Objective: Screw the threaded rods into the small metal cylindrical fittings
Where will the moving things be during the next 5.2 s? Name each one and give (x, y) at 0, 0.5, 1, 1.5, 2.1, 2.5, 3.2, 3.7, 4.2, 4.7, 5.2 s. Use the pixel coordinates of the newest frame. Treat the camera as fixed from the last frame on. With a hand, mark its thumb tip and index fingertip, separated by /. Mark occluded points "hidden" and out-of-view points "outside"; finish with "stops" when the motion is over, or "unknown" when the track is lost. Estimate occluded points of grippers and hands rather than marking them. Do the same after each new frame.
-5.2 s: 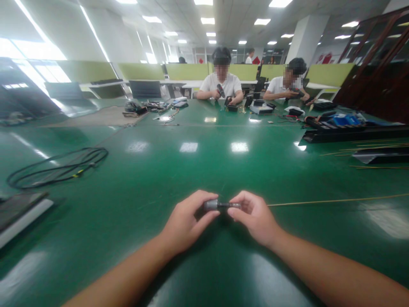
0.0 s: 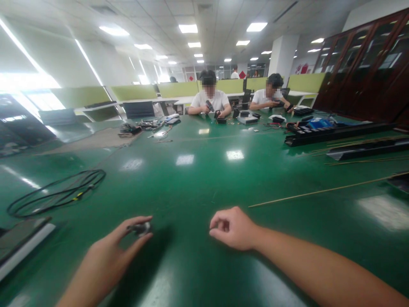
metal cylindrical fitting with threaded rod: (142, 228) (207, 208) (214, 212) (213, 212) (213, 213) (213, 213) (214, 213) (214, 212) (214, 213) (212, 210) (211, 209)
left hand: (164, 230)/(162, 216) (209, 213)/(210, 205) (214, 218)/(216, 207) (213, 217)/(212, 211) (214, 218)/(213, 211) (214, 218)/(213, 212) (215, 219)/(214, 210) (215, 219)/(213, 210) (215, 218)/(214, 210) (213, 216)/(212, 208) (212, 215)/(211, 206)
right hand: (212, 235)/(212, 233) (217, 216)/(220, 216) (223, 220)/(216, 209) (222, 216)/(219, 210) (224, 222)/(217, 206) (224, 221)/(218, 211) (221, 220)/(217, 216) (221, 218)/(218, 216) (220, 219)/(219, 216) (219, 214)/(219, 214) (220, 212)/(221, 213)

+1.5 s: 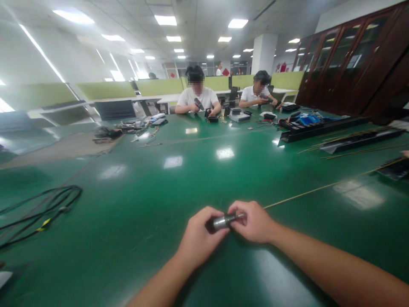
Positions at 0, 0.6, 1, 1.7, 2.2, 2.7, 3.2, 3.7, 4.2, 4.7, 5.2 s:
metal cylindrical fitting with threaded rod: (224, 222) (226, 223) (226, 223) (227, 223) (227, 222) (227, 224) (224, 220) (223, 219) (221, 218) (220, 217) (219, 215)
left hand: (226, 228)/(224, 221) (228, 229)/(226, 221) (227, 229)/(226, 222) (230, 230)/(227, 220) (229, 230)/(226, 220) (229, 229)/(226, 220) (227, 227)/(224, 218) (226, 226)/(223, 216) (225, 224)/(221, 214) (225, 222)/(221, 213) (224, 221)/(219, 212)
right hand: (235, 225)/(230, 218) (238, 231)/(228, 215) (238, 230)/(230, 221) (236, 230)/(230, 226) (235, 227)/(232, 226) (235, 229)/(233, 226) (232, 224)/(233, 224) (233, 221)/(234, 222) (235, 217)/(235, 220) (236, 214)/(238, 220) (236, 211)/(239, 220)

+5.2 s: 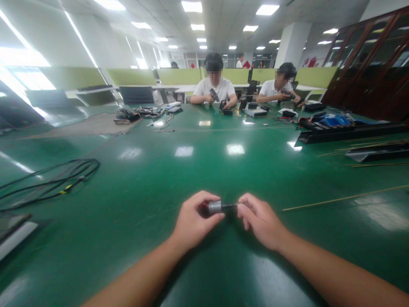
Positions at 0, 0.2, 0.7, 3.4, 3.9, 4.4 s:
metal cylindrical fitting with threaded rod: (219, 206) (219, 206) (215, 198) hidden hidden hidden
left hand: (223, 213)/(220, 203) (223, 214)/(220, 203) (220, 202)/(216, 196) unknown
right hand: (238, 205)/(240, 215) (238, 205)/(240, 214) (243, 198)/(243, 216) (225, 257)/(225, 242) stops

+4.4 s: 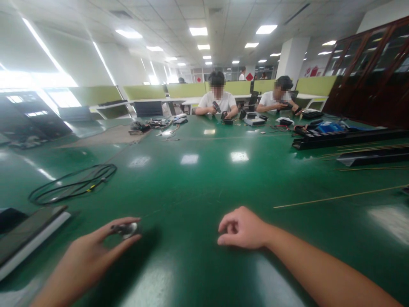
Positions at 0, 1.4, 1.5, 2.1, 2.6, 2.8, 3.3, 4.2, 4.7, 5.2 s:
metal cylindrical fitting with threaded rod: (127, 229) (219, 204) (219, 204) (218, 205) (220, 207) stops
left hand: (143, 235)/(139, 224) (225, 212)/(220, 196) (224, 212)/(218, 195) (221, 210)/(220, 200) (222, 211)/(223, 201) (224, 214)/(222, 201) (224, 214)/(221, 205) stops
right hand: (217, 245)/(220, 236) (221, 225)/(230, 224) (223, 219)/(231, 220) (231, 212)/(229, 208) (232, 213)/(227, 201) (231, 212)/(225, 204) (228, 212)/(225, 209) stops

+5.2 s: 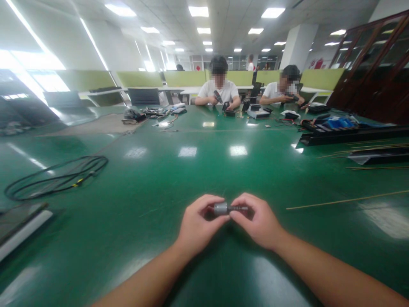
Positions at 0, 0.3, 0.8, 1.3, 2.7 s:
metal cylindrical fitting with threaded rod: (226, 208) (225, 208) (222, 207) (222, 207) (216, 202)
left hand: (228, 216)/(225, 205) (228, 214)/(224, 204) (227, 215)/(222, 202) (226, 214)/(220, 202) (223, 210)/(215, 197)

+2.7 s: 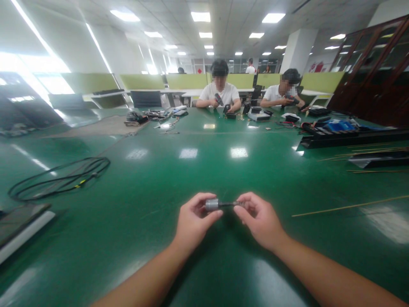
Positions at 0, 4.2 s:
left hand: (223, 213)/(216, 199) (146, 233)/(140, 220)
right hand: (235, 208)/(237, 207) (221, 249)/(226, 241)

